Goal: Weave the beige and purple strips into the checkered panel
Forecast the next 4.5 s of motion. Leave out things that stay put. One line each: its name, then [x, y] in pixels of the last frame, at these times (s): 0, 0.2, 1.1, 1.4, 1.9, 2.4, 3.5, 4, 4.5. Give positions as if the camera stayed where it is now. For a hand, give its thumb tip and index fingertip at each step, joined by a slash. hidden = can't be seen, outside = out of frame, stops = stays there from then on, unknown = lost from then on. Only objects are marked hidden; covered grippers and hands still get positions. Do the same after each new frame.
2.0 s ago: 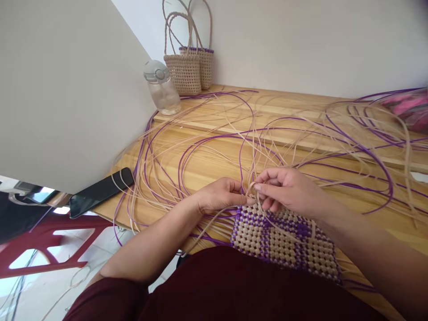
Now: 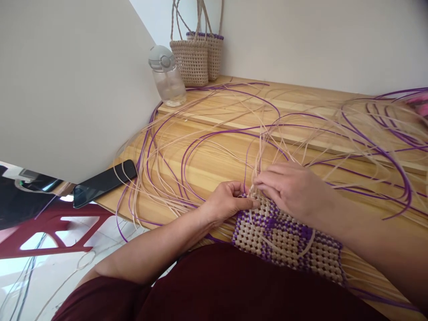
long beige plastic strip: [284, 254] [285, 254] [276, 250] [273, 251] [269, 209] [271, 199] [258, 187] [260, 189] [261, 190]
left hand: [267, 206]/[253, 198] [266, 207]/[251, 190] [260, 189]/[245, 195] [261, 190]/[243, 193] [261, 189]/[244, 195] [262, 190]/[246, 196] [259, 191]/[248, 196] stops
right hand: [262, 184]/[258, 188] [265, 191]/[260, 196] [259, 199]/[265, 204] [263, 202]/[266, 207] [270, 204]/[271, 208] [288, 214]/[278, 212] [253, 182]/[256, 186] unknown

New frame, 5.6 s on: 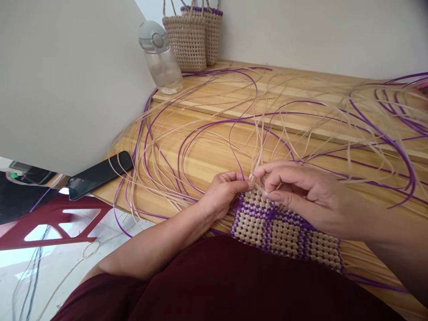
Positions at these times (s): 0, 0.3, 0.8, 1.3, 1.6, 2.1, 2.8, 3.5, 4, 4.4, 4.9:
long beige plastic strip: [261, 185] [255, 178] [251, 177] [239, 174] [237, 175] [231, 172] [231, 95] hidden hidden [235, 168] [230, 174]
right hand: [273, 196]/[271, 199] [257, 177]/[256, 174] [254, 177]/[248, 174] [225, 158]/[244, 168] [242, 174]/[249, 175] [246, 175]/[245, 181] unknown

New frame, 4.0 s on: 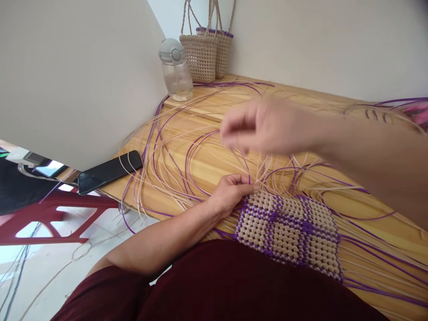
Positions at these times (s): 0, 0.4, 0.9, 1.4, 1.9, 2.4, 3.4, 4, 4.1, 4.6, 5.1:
long beige plastic strip: hidden [241, 172] [236, 177] [246, 165] [256, 152] [226, 148] [228, 147] [237, 155] [236, 153] [231, 147] [235, 152]
left hand: [263, 188]/[253, 189] [263, 188]/[254, 189] [266, 189]/[256, 191] [263, 191]/[257, 175] [260, 184]/[254, 189] [262, 187]/[251, 188] stops

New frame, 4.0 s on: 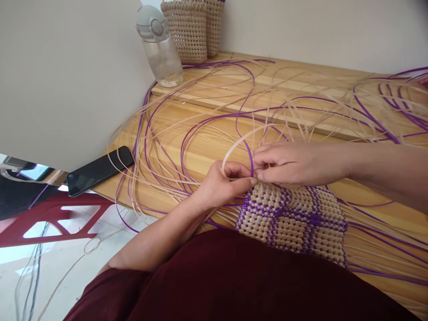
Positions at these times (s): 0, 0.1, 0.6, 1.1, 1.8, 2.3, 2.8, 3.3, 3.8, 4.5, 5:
long beige plastic strip: [235, 144] [234, 142] [228, 136] [232, 141] [258, 192] [258, 194] [261, 190] [260, 152] [247, 153] [236, 143] [215, 207]
long purple plastic strip: [238, 130] [238, 130] [238, 130] [238, 130] [238, 130] [238, 130] [238, 130] [238, 130] [238, 130] [239, 129] [256, 123]
left hand: [264, 182]/[253, 186] [265, 183]/[251, 187] [262, 181]/[247, 182] [264, 180]/[250, 183] [266, 171]/[253, 185] [263, 174]/[249, 187] [268, 176]/[260, 182] [265, 182]/[253, 184] [253, 188]/[249, 183] [262, 190]/[244, 183] [261, 184]/[247, 192]
right hand: [261, 177]/[269, 182] [259, 174]/[265, 178] [262, 190]/[265, 189] [267, 202]/[267, 202] [264, 207]/[263, 210] [262, 210]/[263, 215] [250, 162]/[258, 170] [262, 132]/[272, 141] [234, 175]/[235, 174] [255, 155]/[247, 150] [267, 187]/[264, 191]

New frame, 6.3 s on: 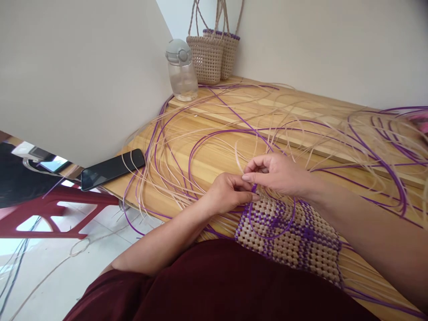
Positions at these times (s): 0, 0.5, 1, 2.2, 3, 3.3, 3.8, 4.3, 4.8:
long beige plastic strip: [237, 159] [243, 143] [227, 170] [261, 182] [265, 190] [266, 193] [267, 195] [261, 186] [278, 199]
long purple plastic strip: [266, 143] [269, 141] [270, 145] [275, 150] [275, 154] [274, 153] [276, 159] [273, 147] [286, 153]
left hand: [264, 199]/[251, 201] [265, 201]/[251, 200] [265, 202]/[247, 200] [266, 192]/[252, 190] [268, 187]/[253, 192] [267, 188]/[254, 191] [266, 190]/[251, 191] [266, 188]/[254, 192] [263, 190]/[251, 190]
right hand: [244, 176]/[246, 179] [245, 177]/[252, 177] [257, 176]/[238, 180] [265, 193]/[268, 199] [267, 195]/[274, 205] [269, 201]/[272, 199] [286, 215]/[267, 202] [262, 178]/[256, 181] [286, 208]/[286, 208]

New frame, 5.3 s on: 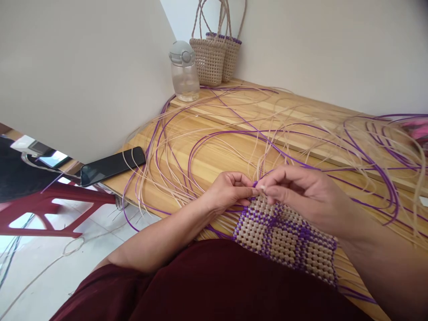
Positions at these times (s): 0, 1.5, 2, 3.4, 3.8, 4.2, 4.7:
beige and purple checkered woven panel: [285, 237] [285, 239] [287, 238] [293, 238] [294, 235] [291, 233] [290, 232]
long beige plastic strip: [261, 189] [243, 180] [234, 172] hidden [240, 78] [238, 72] [235, 177]
long purple plastic strip: [284, 155] [301, 158] [257, 178] [257, 177] [300, 163] [295, 170] [299, 194]
right hand: [268, 193]/[266, 195] [251, 180]/[250, 185] [231, 159]/[237, 176] unknown

